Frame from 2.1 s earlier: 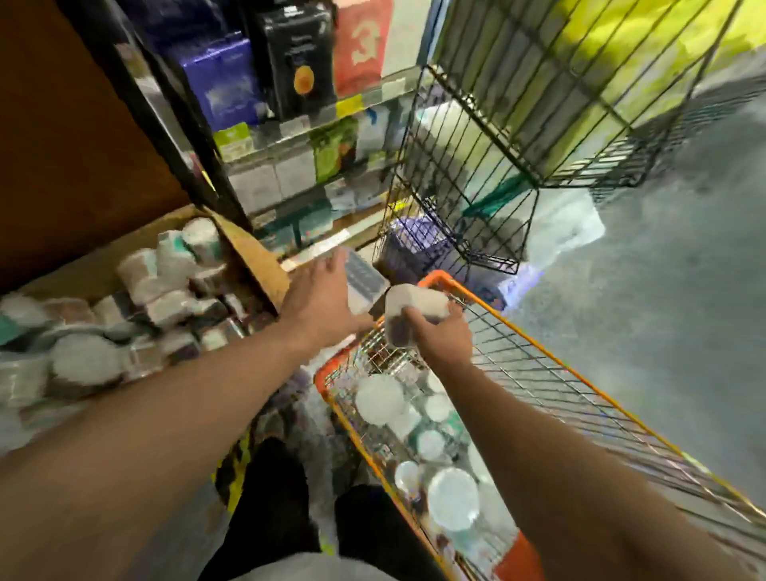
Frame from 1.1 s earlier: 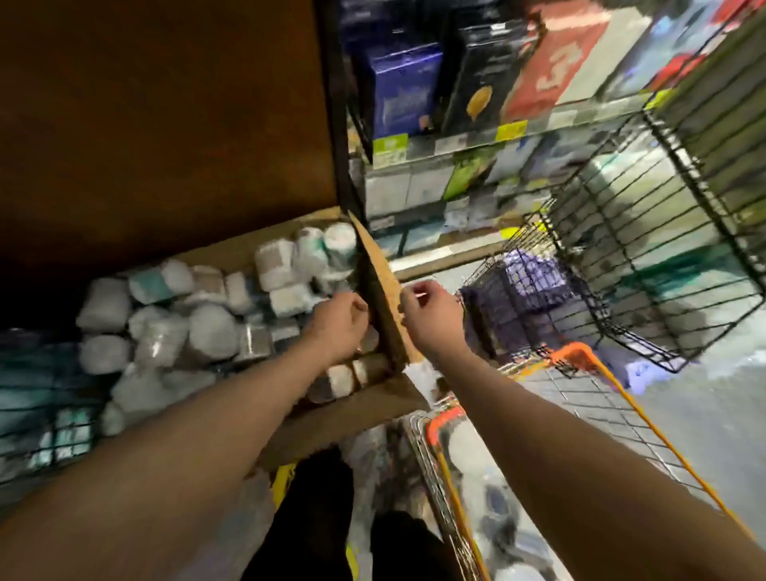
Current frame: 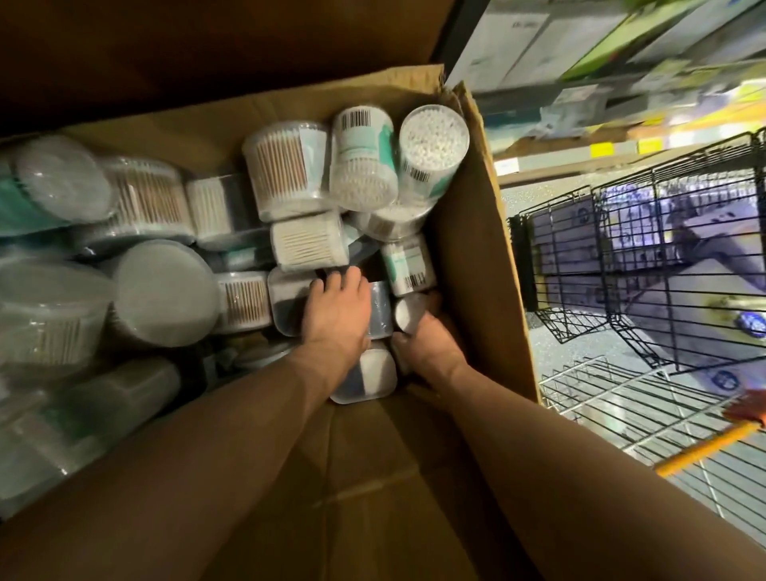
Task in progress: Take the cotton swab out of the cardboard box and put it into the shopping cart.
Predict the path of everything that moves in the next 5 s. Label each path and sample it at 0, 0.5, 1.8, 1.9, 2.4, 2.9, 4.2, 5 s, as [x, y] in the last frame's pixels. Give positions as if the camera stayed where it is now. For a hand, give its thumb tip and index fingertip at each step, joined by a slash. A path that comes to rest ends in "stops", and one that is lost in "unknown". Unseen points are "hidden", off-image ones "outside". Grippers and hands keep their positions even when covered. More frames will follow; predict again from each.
rectangular clear box of black and white cotton swabs: [369, 310] [367, 311] [327, 324] [318, 326] [356, 523] outside hidden hidden
slim round cotton swab tub with white lid: [413, 315] [410, 317] [398, 315] [394, 315] [478, 352] outside hidden hidden
small round tub of white cotton swabs: hidden hidden hidden hidden hidden hidden [6, 501] outside
slim cotton swab tub with teal label: hidden hidden hidden hidden hidden hidden [142, 559] [189, 469]
left hand: [369, 338]/[359, 281] [361, 341]/[363, 270] [341, 363]/[318, 281] [341, 365]/[307, 276] [382, 446]/[282, 313] outside outside [54, 465]/outside
right hand: [400, 336]/[415, 317] [382, 343]/[394, 322] [386, 340]/[411, 296] [382, 343]/[418, 295] [442, 399]/[532, 307] outside [96, 429]/[160, 388] [151, 453]/[187, 413]

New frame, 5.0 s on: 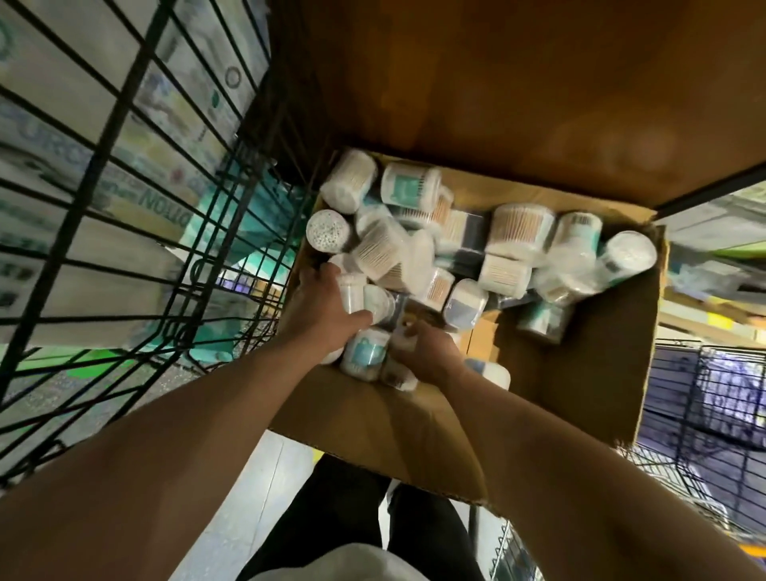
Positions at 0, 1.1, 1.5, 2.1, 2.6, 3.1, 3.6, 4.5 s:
small round tub of white cotton swabs: [348, 296] [481, 312] outside hidden hidden hidden hidden hidden
slim cotton swab tub with teal label: [401, 363] [552, 402] outside hidden hidden hidden hidden hidden
small round cotton swab tub with white lid: [335, 351] [335, 351] [335, 351] [335, 351] [335, 351] [311, 298] [310, 298] outside
slim cotton swab tub with teal label: [366, 353] [366, 353] [366, 353] [366, 353] [366, 353] [368, 353] [412, 348] outside
left hand: [372, 318]/[336, 275] [513, 352]/[471, 279] outside outside [356, 322]/[346, 330] [347, 328]/[329, 298] [346, 351]/[337, 314] outside
right hand: [389, 343]/[402, 334] [561, 350]/[559, 340] outside outside [454, 330]/[451, 326] [355, 347]/[382, 334] [399, 344]/[423, 337] outside

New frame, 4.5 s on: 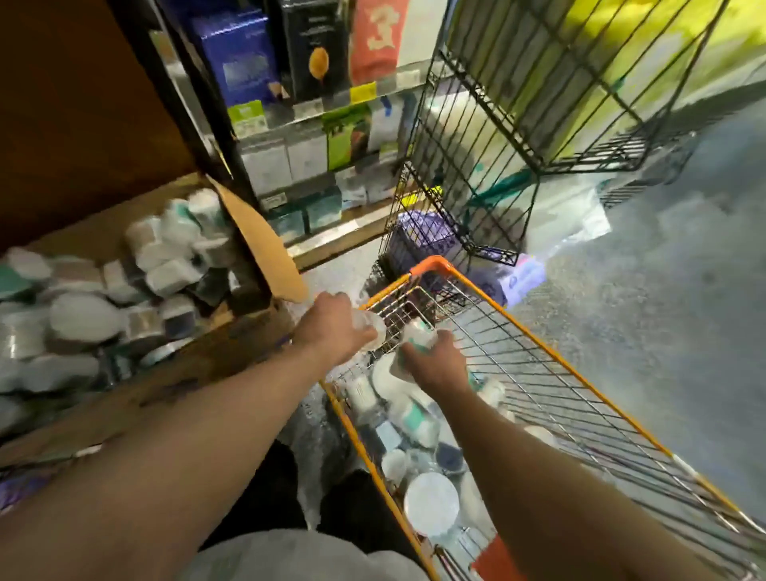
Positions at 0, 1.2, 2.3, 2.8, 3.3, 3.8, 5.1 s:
small round tub of wooden cotton swabs: hidden outside [128, 259] [379, 362] hidden hidden hidden
slim cotton swab tub with teal label: hidden [61, 370] [240, 263] [426, 391] hidden hidden hidden
small round tub of white cotton swabs: [10, 371] [10, 371] [10, 371] [10, 371] [10, 371] [12, 376] [45, 369]
wide round tub of wooden cotton swabs: [84, 317] [84, 317] [84, 317] [84, 317] [84, 317] [88, 317] [137, 303]
left hand: [379, 328]/[348, 313] outside [147, 263]/[105, 266] [394, 378]/[365, 338] [183, 265]/[180, 271] outside [43, 359]/outside
right hand: [405, 342]/[433, 340] [16, 380]/[41, 351] [212, 241]/[246, 236] [416, 384]/[447, 378] [263, 261]/[271, 269] [25, 336]/[45, 292] [63, 308]/[127, 272]

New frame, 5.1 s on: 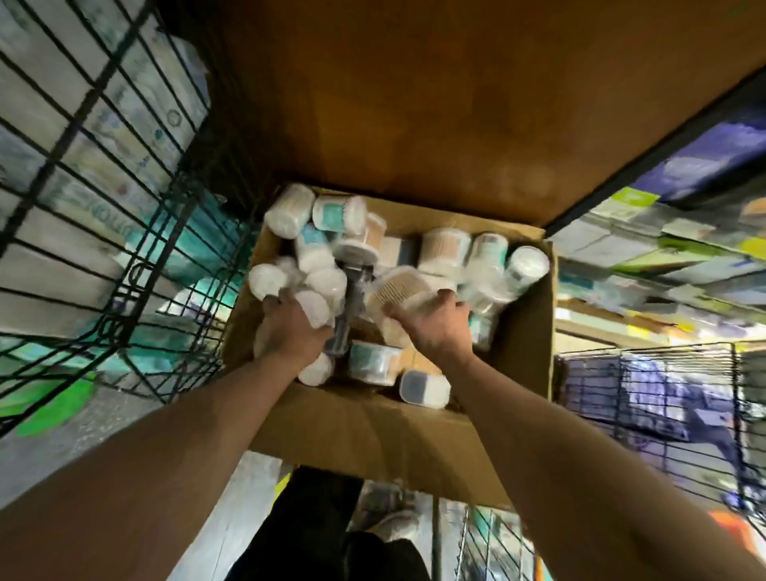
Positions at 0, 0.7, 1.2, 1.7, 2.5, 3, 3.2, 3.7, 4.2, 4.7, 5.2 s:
small round tub of white cotton swabs: [309, 309] [639, 550] hidden hidden hidden hidden hidden hidden hidden hidden hidden
wide round tub of wooden cotton swabs: [401, 302] outside hidden hidden hidden hidden hidden hidden hidden hidden hidden
clear round tub of cotton swabs: hidden hidden hidden [343, 295] [296, 284] [489, 337] [638, 451] outside hidden hidden hidden
round cotton swab tub with white lid: hidden hidden hidden hidden [366, 287] [552, 383] [683, 515] hidden hidden hidden hidden
round cotton swab tub with teal label: [339, 214] [339, 214] [339, 214] [339, 214] [339, 214] [339, 214] [339, 214] [339, 214] [339, 214] [344, 213] [363, 226]
left hand: [334, 326]/[286, 288] outside/[668, 561] outside/[680, 553] [355, 326]/[338, 313] [317, 309]/[282, 279] [507, 364]/[463, 308] [647, 487]/[606, 403] outside/[685, 574] [410, 322]/[392, 300] [336, 258]/[295, 249] [343, 258]/[297, 255]
right hand: [386, 304]/[436, 292] outside outside [421, 312]/[435, 310] [345, 291]/[379, 278] [544, 368]/[572, 374] [687, 501]/[702, 511] outside [480, 326]/[482, 323] [334, 211]/[375, 202] [354, 217]/[389, 223]

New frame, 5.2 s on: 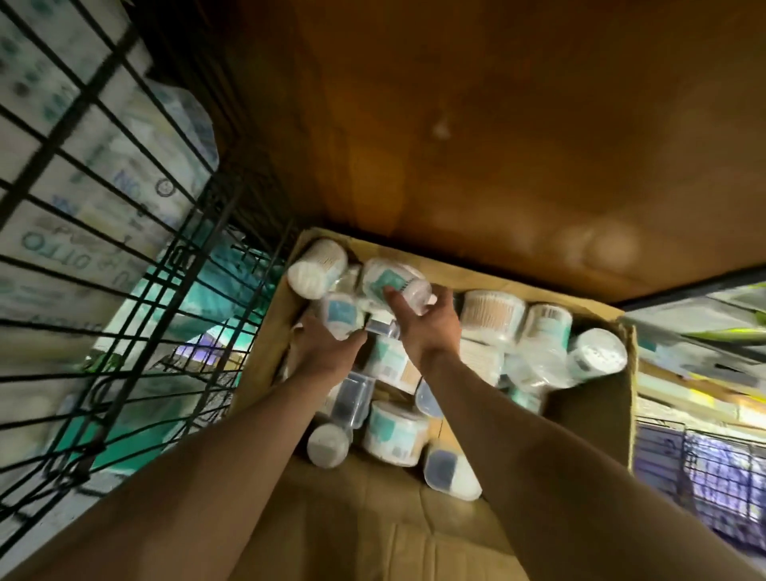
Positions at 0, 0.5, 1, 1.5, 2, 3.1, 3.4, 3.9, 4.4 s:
round cotton swab tub with blue label: [340, 315] [524, 442] outside hidden hidden hidden hidden hidden hidden
round cotton swab tub with teal label: [396, 286] [608, 474] outside hidden hidden hidden hidden hidden hidden
wide round tub of wooden cotton swabs: hidden [335, 330] [335, 330] [335, 330] [335, 330] [340, 326] [341, 330] [373, 330] [652, 538]
wide round tub of wooden cotton swabs: [393, 294] [393, 294] [393, 294] [393, 294] [393, 294] [384, 285] [385, 291] [438, 312] outside
left hand: [370, 330]/[317, 313] [573, 530]/[510, 428] outside outside [354, 385]/[316, 355] [357, 351]/[308, 319] [357, 354]/[307, 321] [394, 362]/[338, 322] outside/[593, 496]
right hand: [387, 286]/[427, 287] [641, 522]/[657, 505] outside outside [415, 345]/[442, 312] [391, 312]/[401, 266] [389, 322]/[402, 284] [427, 334]/[453, 288] outside

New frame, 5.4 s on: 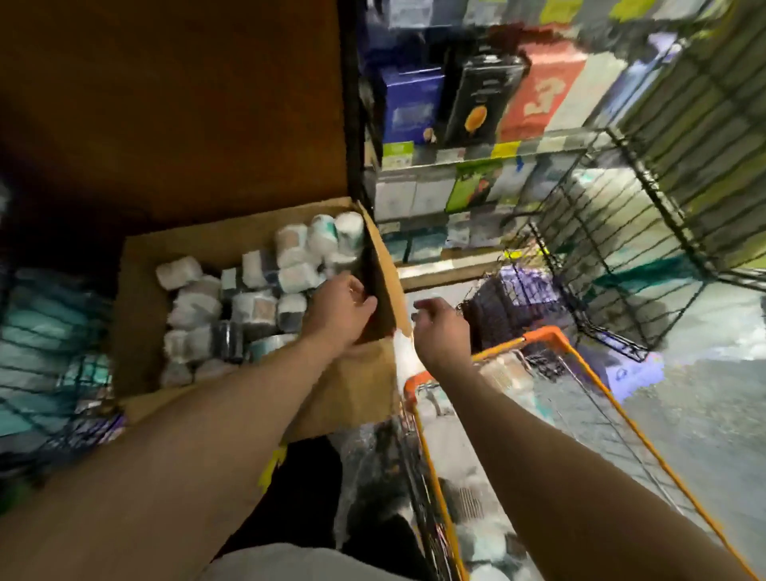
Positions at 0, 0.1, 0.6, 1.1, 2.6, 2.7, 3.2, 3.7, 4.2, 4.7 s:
rectangular clear box of black and white cotton swabs: [218, 341] [218, 341] [215, 342] [225, 342] [460, 468] [460, 468] hidden hidden hidden hidden
small round cotton swab tub with white lid: [211, 370] [211, 370] [211, 370] [211, 370] [211, 370] [211, 370] [211, 370] [218, 363] [212, 340] [329, 290]
wide cotton swab tub with teal label: [274, 352] [274, 352] [274, 352] [274, 352] [274, 352] [274, 352] [274, 352] [265, 358] [269, 333] [393, 297]
left hand: [376, 298]/[363, 294] [308, 290]/[293, 289] [217, 321]/[172, 333] [235, 335]/[199, 316] [490, 384]/[467, 361] [436, 323]/[426, 319] [189, 347]/[175, 351] [237, 353]/[207, 357] [227, 335]/[202, 353] [341, 298]/[305, 291]
right hand: [423, 313]/[415, 308] [369, 282]/[364, 278] [243, 316]/[248, 288] [252, 327]/[239, 281] [536, 431]/[536, 421] [488, 374]/[485, 368] [255, 313]/[264, 311] [248, 366]/[245, 331] [263, 351]/[259, 304] [368, 311]/[422, 279]

